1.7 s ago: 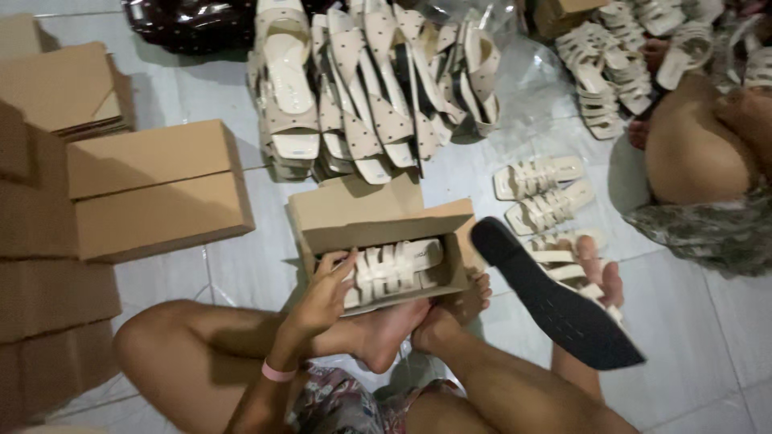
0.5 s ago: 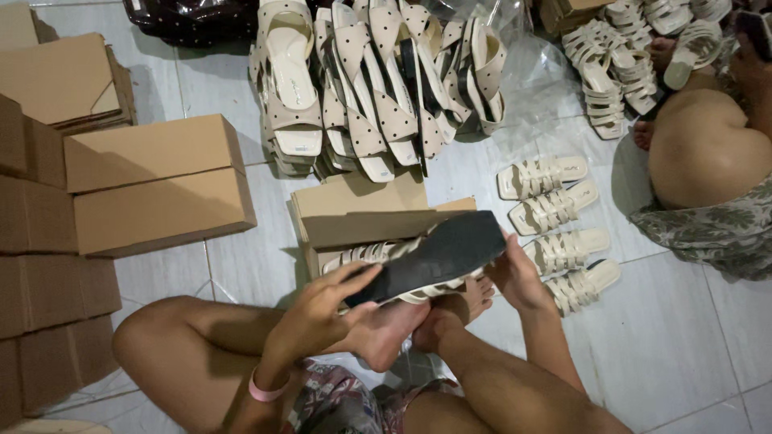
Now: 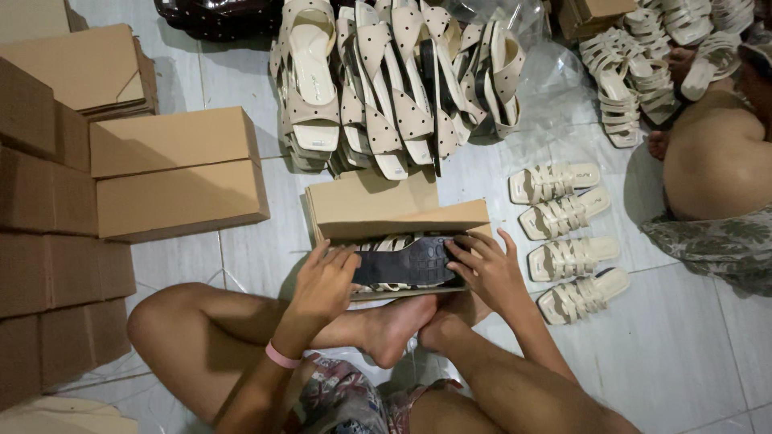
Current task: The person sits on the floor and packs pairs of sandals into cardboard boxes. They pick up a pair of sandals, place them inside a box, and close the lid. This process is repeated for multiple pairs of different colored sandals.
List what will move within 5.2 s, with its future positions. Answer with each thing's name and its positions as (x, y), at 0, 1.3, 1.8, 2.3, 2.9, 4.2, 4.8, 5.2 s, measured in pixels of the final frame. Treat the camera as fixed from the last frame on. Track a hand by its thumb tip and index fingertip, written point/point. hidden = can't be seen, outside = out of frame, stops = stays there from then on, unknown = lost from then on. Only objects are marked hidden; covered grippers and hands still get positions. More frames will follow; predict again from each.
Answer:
brown cardboard shoe box: (404, 253) (395, 267) (396, 262) (386, 264) (391, 266) (391, 267) (327, 278) (174, 274)
cream strappy sandal: (405, 264) (390, 273) (390, 273) (390, 273) hidden hidden hidden hidden
left hand: (355, 282)/(355, 256) (341, 299)/(355, 268) (351, 298)/(352, 273) (344, 299)/(324, 255) (362, 311)/(372, 296) (360, 316)/(369, 297) (320, 307)/(327, 242) (167, 292)/(164, 248)
right hand: (452, 267)/(450, 241) (452, 287)/(447, 249) (441, 279)/(445, 250) (383, 230)/(353, 197) (433, 298)/(400, 279) (430, 305)/(402, 284) (394, 292)/(384, 249) (366, 294)/(352, 274)

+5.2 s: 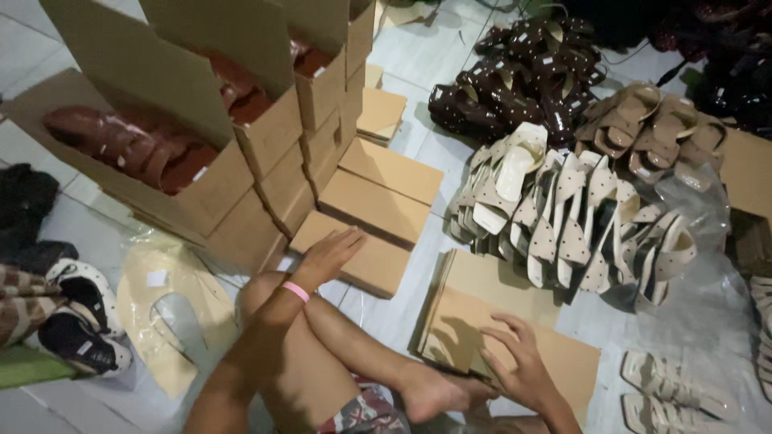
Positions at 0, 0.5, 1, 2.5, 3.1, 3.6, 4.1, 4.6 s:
brown cardboard shoe box: (352, 253) (355, 238) stops
brown cardboard shoe box: (513, 350) (513, 350) (520, 338) (549, 337) (561, 331) (568, 330) (568, 323) (573, 338)
left hand: (343, 262)/(366, 233) (413, 318)/(441, 307) (457, 357)/(482, 356) (489, 330)/(507, 316) (501, 321)/(511, 289) (509, 332)/(501, 320) (508, 321)/(503, 307) (498, 319)/(493, 295)
right hand: (488, 356)/(489, 331) (530, 379)/(530, 366) (494, 364)/(497, 356) (541, 357)/(547, 347) (569, 372)/(573, 358) (581, 362)/(605, 343) (566, 350)/(591, 334) (574, 361)/(591, 360)

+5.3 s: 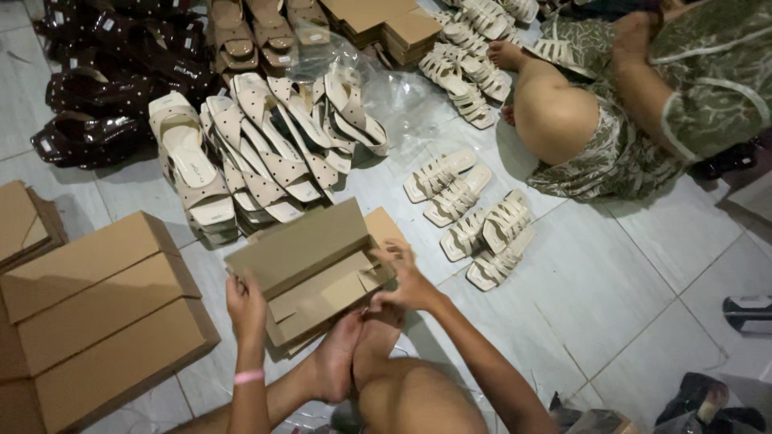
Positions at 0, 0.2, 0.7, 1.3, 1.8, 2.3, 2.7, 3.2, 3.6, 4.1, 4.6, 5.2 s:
cream strappy sandal: (439, 176) (439, 176) (439, 176) (395, 215) (377, 231) (440, 245) (398, 268) (374, 270) (338, 272) (332, 277) (335, 282) (316, 288)
cream strappy sandal: (457, 197) (457, 197) (444, 208) (370, 257) (311, 283) (299, 294) (318, 291) (207, 297) stops
left hand: (243, 275)/(243, 273) (225, 309)/(225, 301) (240, 330)/(241, 320) (331, 309)/(312, 268) (285, 319)/(277, 296) (277, 310)/(276, 287) (294, 324)/(293, 284) (321, 317)/(302, 279) (318, 328)/(314, 291) (304, 321)/(289, 304) (306, 315)/(301, 291) (290, 333)/(287, 311)
right hand: (382, 291)/(378, 255) (423, 213)/(442, 189) (431, 192)/(445, 181) (395, 261)/(409, 262) (371, 276)/(387, 266) (473, 235)/(477, 226) (427, 246)/(436, 233) (399, 242)/(383, 233) (383, 258)/(355, 252) (385, 253)/(380, 234) (378, 267)/(369, 248) (379, 268)/(372, 252)

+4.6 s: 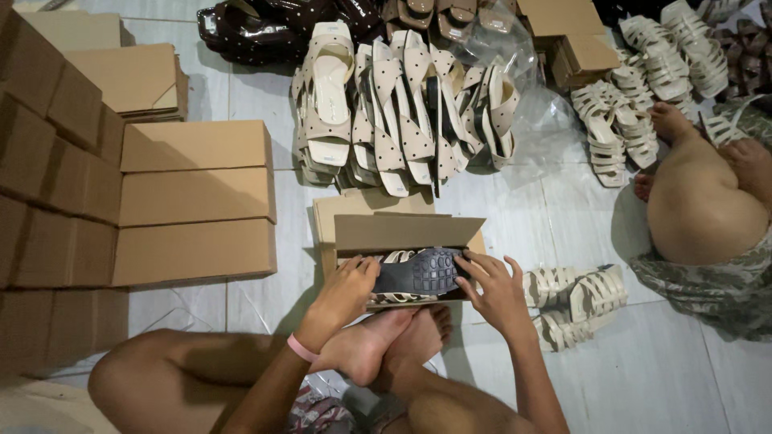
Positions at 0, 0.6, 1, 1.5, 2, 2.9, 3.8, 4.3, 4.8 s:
brown cardboard shoe box: (404, 262) (402, 266) (391, 256) (394, 257) (387, 260) (391, 258) (381, 266) (377, 269) (381, 261)
cream strappy sandal: (410, 275) (392, 272) (392, 272) (392, 272) (392, 272) (392, 272) (392, 272) (392, 272) hidden
left hand: (368, 291)/(374, 267) (350, 302)/(356, 280) (333, 290)/(344, 269) (333, 292)/(343, 275) (333, 294)/(343, 263) (346, 297)/(350, 275) (344, 289)/(340, 261) (341, 285)/(299, 243) (356, 297)/(359, 282)
right hand: (458, 280)/(458, 258) (458, 282)/(457, 263) (454, 280)/(451, 257) (457, 291)/(450, 257) (445, 290)/(438, 256) (444, 287)/(438, 253) (408, 258)/(428, 208) (368, 236)/(354, 203) (398, 276)/(387, 261)

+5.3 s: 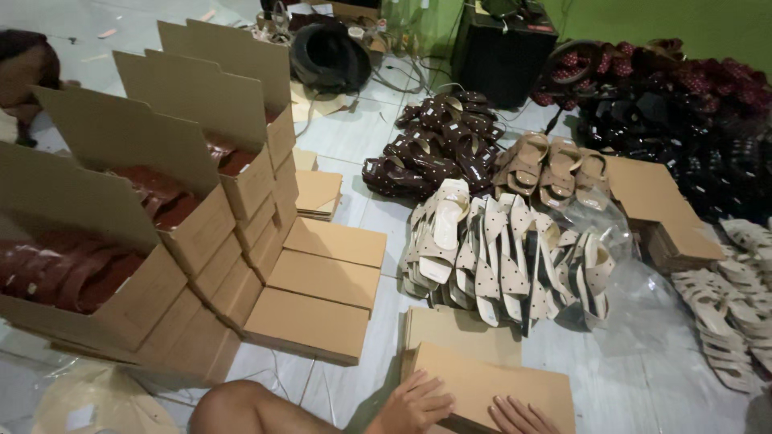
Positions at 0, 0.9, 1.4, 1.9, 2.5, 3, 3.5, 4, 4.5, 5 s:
brown cardboard shoe box: (473, 386) (476, 396) (378, 394) (285, 367) (292, 374) stops
brown cardboard shoe box: (549, 392) (549, 392) (549, 392) (549, 392) (490, 404) (511, 414) (471, 397) (470, 401) (481, 405) (478, 405)
left hand: (443, 417)/(447, 408) (452, 431)/(447, 408) (405, 422)/(388, 407) (278, 394)/(284, 385) (427, 424)/(449, 414) outside (417, 388)/(418, 356) (432, 390)/(438, 375) (433, 389)/(439, 370) (438, 389)/(444, 363)
right hand: (496, 422)/(486, 400) (496, 433)/(489, 391) outside/(418, 378) outside/(415, 424) outside/(464, 427) outside (484, 413)/(501, 400) (486, 409)/(499, 395) (537, 422)/(562, 419) outside/(522, 414)

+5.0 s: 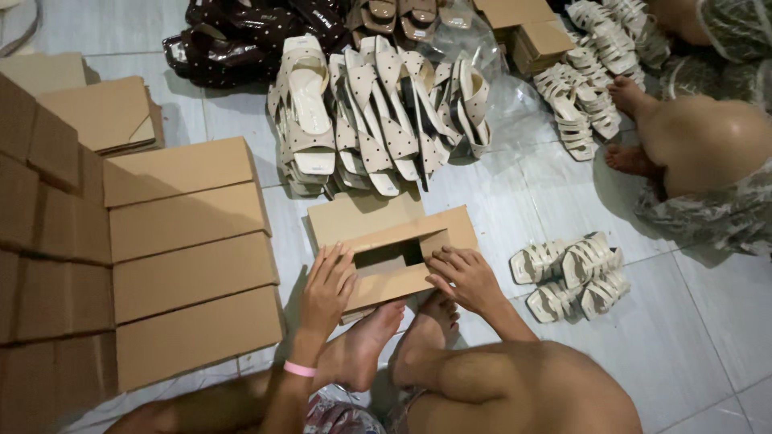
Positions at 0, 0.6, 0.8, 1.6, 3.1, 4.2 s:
brown cardboard shoe box: (396, 265) (402, 261) (402, 260) (399, 267) (371, 256) (371, 256)
cream strappy sandal: (540, 262) (540, 262) (540, 262) (540, 262) (540, 262) (507, 234)
cream strappy sandal: (555, 300) (555, 300) (555, 300) (555, 300) (557, 294) (470, 243)
left hand: (354, 275)/(350, 251) (370, 269)/(357, 258) (371, 268)/(358, 258) (361, 272)/(346, 260) (309, 320)/(307, 317) (427, 313)/(407, 263)
right hand: (434, 276)/(433, 258) (434, 250)/(442, 226) (433, 250)/(441, 226) (438, 257)/(447, 236) (539, 274)/(567, 267) (514, 262)/(516, 255)

